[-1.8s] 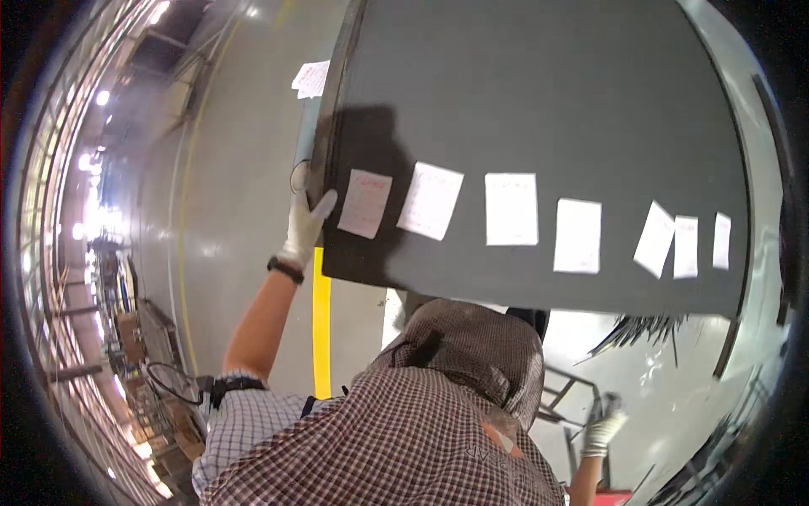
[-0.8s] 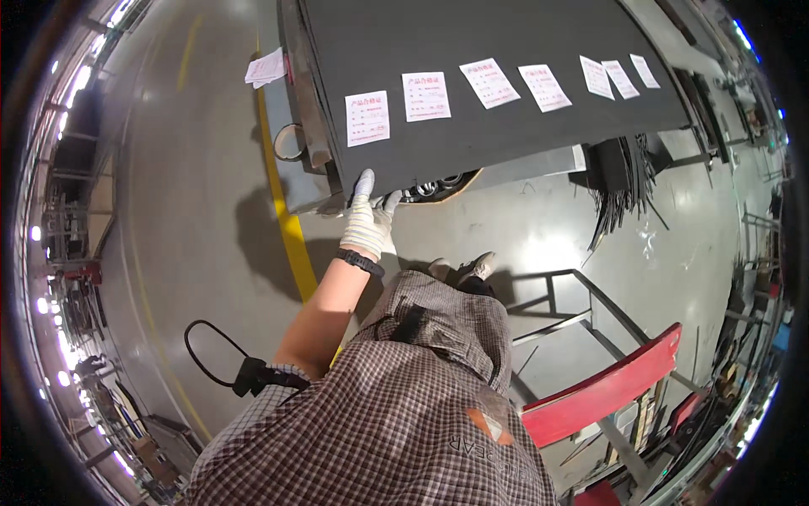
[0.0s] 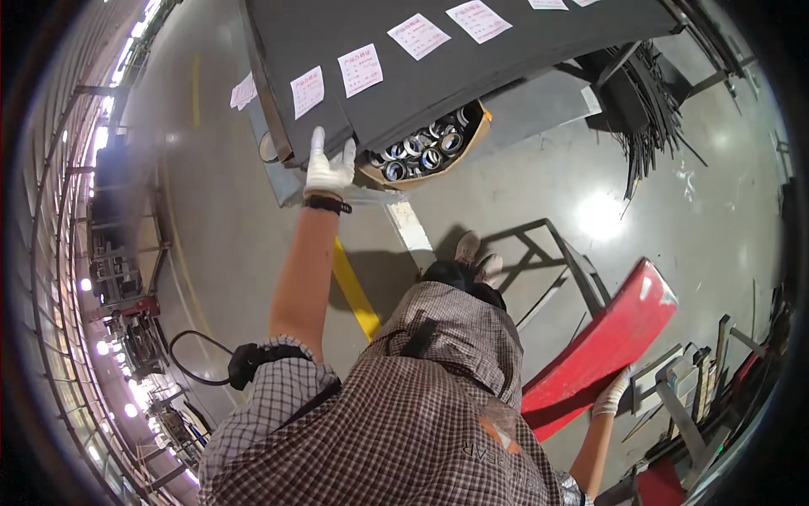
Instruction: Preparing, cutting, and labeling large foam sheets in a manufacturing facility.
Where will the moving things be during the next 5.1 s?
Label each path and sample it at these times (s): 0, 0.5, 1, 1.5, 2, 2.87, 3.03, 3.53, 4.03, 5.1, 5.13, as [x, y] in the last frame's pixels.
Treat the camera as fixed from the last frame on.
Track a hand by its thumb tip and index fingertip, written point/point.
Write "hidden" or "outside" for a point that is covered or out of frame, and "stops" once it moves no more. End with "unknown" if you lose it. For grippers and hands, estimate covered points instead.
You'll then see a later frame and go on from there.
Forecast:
red-topped metal stool: [592, 354] [535, 333] [509, 318] [504, 304] stops
black tape roll: [268, 148] [268, 148] [268, 148] [268, 148] [268, 148] [265, 154] [255, 165] [346, 187] [389, 193] [530, 186] [534, 191]
labeled bundle of black foam strips: [351, 57] [351, 57] [351, 57] [349, 62] [366, 79] [349, 97] [349, 97] [349, 97] [349, 97] [395, 135] [396, 136]
labeled stack of black foam strips: [297, 73] [287, 61] [284, 62] [292, 66] stops
left hand: [322, 133]/[334, 136] [313, 111]/[327, 113] [311, 98]/[322, 103] [362, 123]/[384, 136] [399, 156]/[409, 156] [281, 171]/[274, 163] [280, 183]/[273, 177] [338, 220]/[357, 214] [388, 235]/[380, 230] [465, 229]/[465, 212] [475, 228]/[476, 211]
right hand: [634, 360]/[624, 349] [577, 326]/[577, 329] [558, 296]/[569, 296] [446, 75]/[441, 44] [412, 55]/[407, 30] [370, 80]/[347, 55] [371, 137]/[355, 110] [372, 184]/[381, 164] [419, 250]/[425, 220] [425, 256]/[449, 201] [425, 257]/[448, 201]

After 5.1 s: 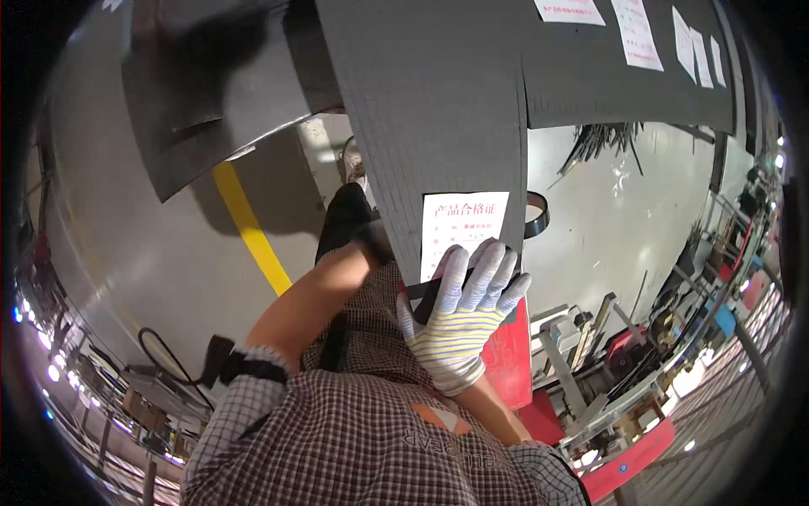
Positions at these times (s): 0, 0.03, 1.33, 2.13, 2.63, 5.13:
black tape roll: [535, 215] [533, 218] [529, 175] [435, 372] [541, 208] [648, 243]
labeled bundle of black foam strips: [436, 139] [436, 140] [435, 139] [459, 211] stops
left hand: [431, 223]/[432, 197] [441, 221]/[443, 197] [429, 205]/[425, 169] [390, 389]/[367, 376] [430, 228]/[415, 163] [336, 315]/[329, 320]
right hand: [406, 297]/[465, 247] [406, 298]/[463, 248] [519, 168]/[509, 164] [436, 407]/[438, 377] [539, 221]/[559, 190] [614, 262]/[624, 251]

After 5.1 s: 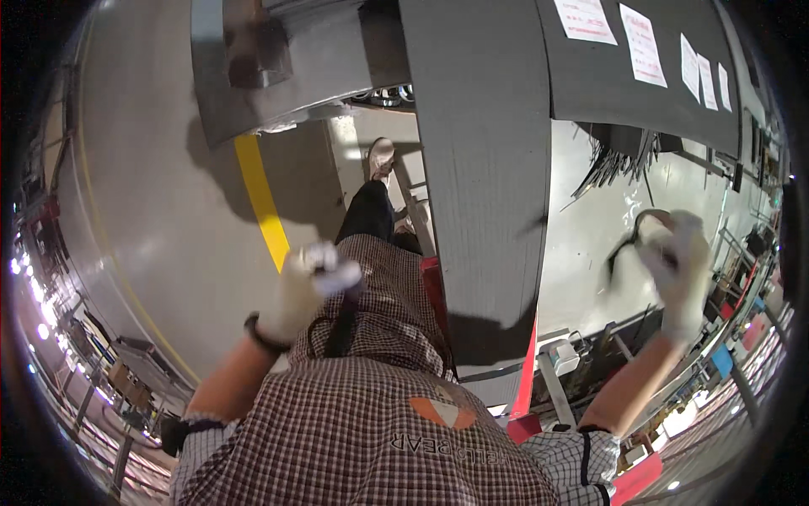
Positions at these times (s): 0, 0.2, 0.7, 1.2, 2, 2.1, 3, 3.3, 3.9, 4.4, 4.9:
black tape roll: [654, 235] [611, 227] [627, 326] [616, 269] [644, 260] [621, 236] [398, 282] [476, 272] [540, 192] [557, 194] [550, 205]
labeled bundle of black foam strips: [483, 202] [483, 202] [483, 202] [483, 202] [483, 202] [483, 202] [491, 191] [480, 165] [474, 163] [490, 213] [493, 286]
left hand: [366, 276]/[357, 282] [401, 273]/[395, 274] [535, 330]/[566, 232] [421, 339]/[426, 296] [376, 335]/[359, 324] [391, 311]/[377, 301] [380, 253]/[396, 249] [435, 211]/[469, 219] [434, 195]/[454, 186] [468, 194]/[453, 167] [476, 232]/[443, 183]
right hand: [623, 253]/[632, 245] [600, 246]/[617, 240] [592, 413]/[628, 351] [603, 308]/[633, 291] [635, 290]/[656, 282] [609, 263]/[629, 255] [452, 270]/[497, 211] [452, 313]/[467, 286] [530, 187]/[523, 177] [519, 207]/[530, 189] [515, 226]/[532, 205]

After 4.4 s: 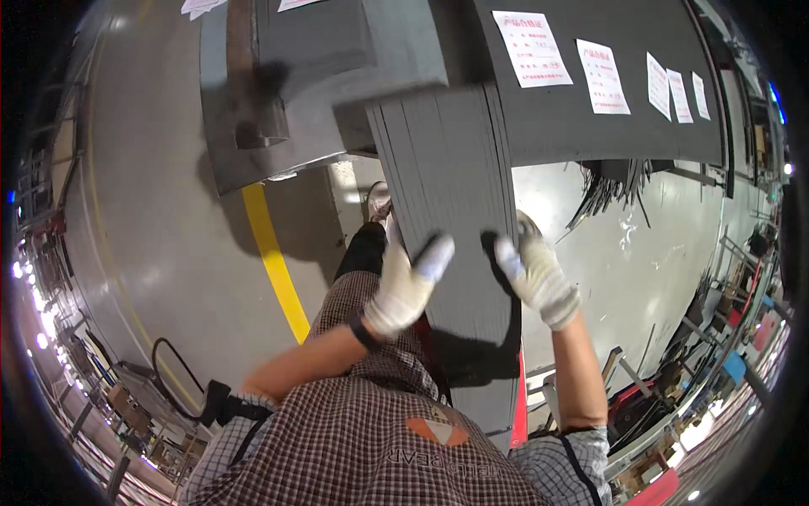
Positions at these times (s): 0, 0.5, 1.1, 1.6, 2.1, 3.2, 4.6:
black tape roll: [525, 228] [520, 238] [467, 345] [513, 314] [545, 250] [372, 317] [544, 249]
labeled bundle of black foam strips: [455, 253] [463, 318] [447, 308] [447, 308] [447, 308] [469, 310] [445, 342]
left hand: [438, 236]/[426, 212] [450, 269]/[418, 227] [427, 376]/[417, 362] [447, 378]/[440, 308] [413, 299]/[410, 292] [383, 321]/[385, 308] [484, 243]/[484, 200]
right hand: [486, 244]/[501, 225] [485, 261]/[505, 239] [460, 389]/[429, 362] [475, 377]/[507, 333] [527, 274]/[538, 261] [431, 319]/[475, 265] [536, 250]/[536, 250]

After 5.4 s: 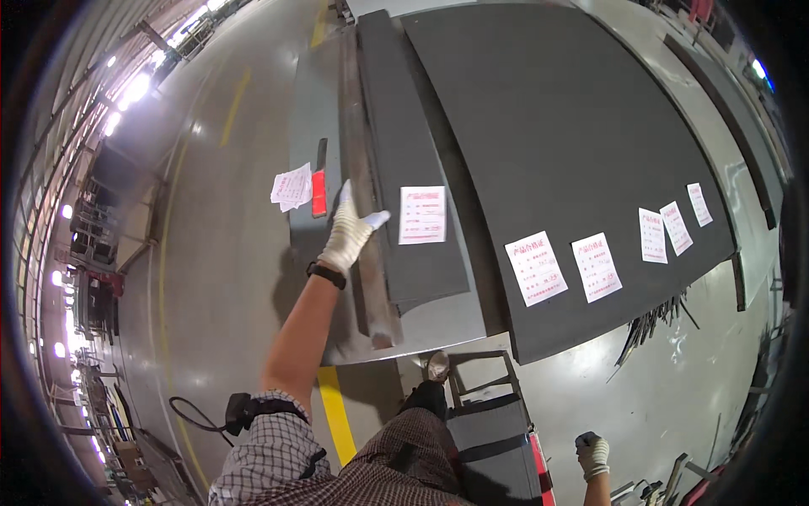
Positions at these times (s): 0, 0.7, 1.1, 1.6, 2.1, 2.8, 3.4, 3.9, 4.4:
red-topped metal stool: [537, 466] [537, 466] [537, 466] [537, 466] [537, 466] [536, 473] [571, 480] stops
black tape roll: [587, 441] [564, 485] outside outside [551, 489] [580, 473] [621, 242] [626, 246] [593, 360]
labeled bundle of black foam strips: [496, 458] [504, 459] [459, 458] [382, 354] [330, 258] [380, 235] stops
labeled bundle of black foam strips: [493, 177] [493, 177] [493, 177] [493, 177] [493, 177] [493, 191] [496, 217] [513, 281] [508, 306]
long rusty metal bar: [362, 196] [396, 217] stops
left hand: [390, 215]/[353, 179] [476, 453]/[475, 426] [396, 434]/[432, 427] [373, 415]/[409, 416] [350, 364]/[402, 365] [515, 330]/[501, 324] [518, 324]/[510, 312] [530, 381]/[523, 365] [530, 369]/[524, 355]
right hand: [580, 441]/[578, 444] outside/[554, 481] outside outside [500, 488]/[534, 475] [580, 468]/[576, 473] [595, 277]/[598, 266] [594, 285]/[601, 265] [561, 378]/[575, 369]

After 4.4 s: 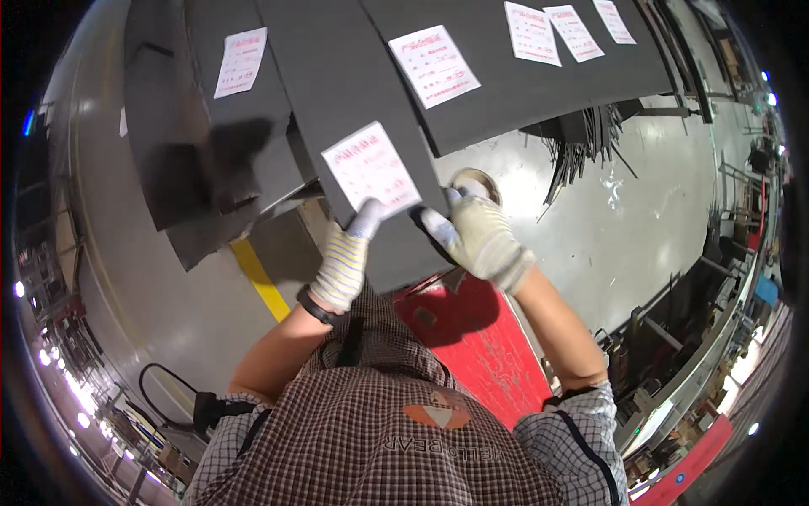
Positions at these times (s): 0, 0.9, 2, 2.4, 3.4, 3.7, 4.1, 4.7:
black tape roll: [474, 190] [513, 223] [491, 257] [498, 200] [438, 316] [517, 212] [537, 219] [379, 265]
labeled bundle of black foam strips: [354, 139] [435, 176] [399, 174] [399, 173] [392, 203] [392, 203] [407, 181] [399, 184]
left hand: [378, 208]/[377, 192] [398, 283]/[392, 270] [413, 252]/[425, 236] [400, 229]/[401, 208] [413, 357]/[402, 345] [397, 286]/[389, 279] [449, 257]/[448, 244] [382, 262]/[398, 254]
right hand: [427, 215]/[455, 202] [503, 236]/[505, 227] [474, 288]/[467, 269] [485, 196]/[481, 198] [449, 361]/[425, 341] [512, 233]/[519, 222] [410, 298]/[422, 239] [398, 318]/[398, 265]

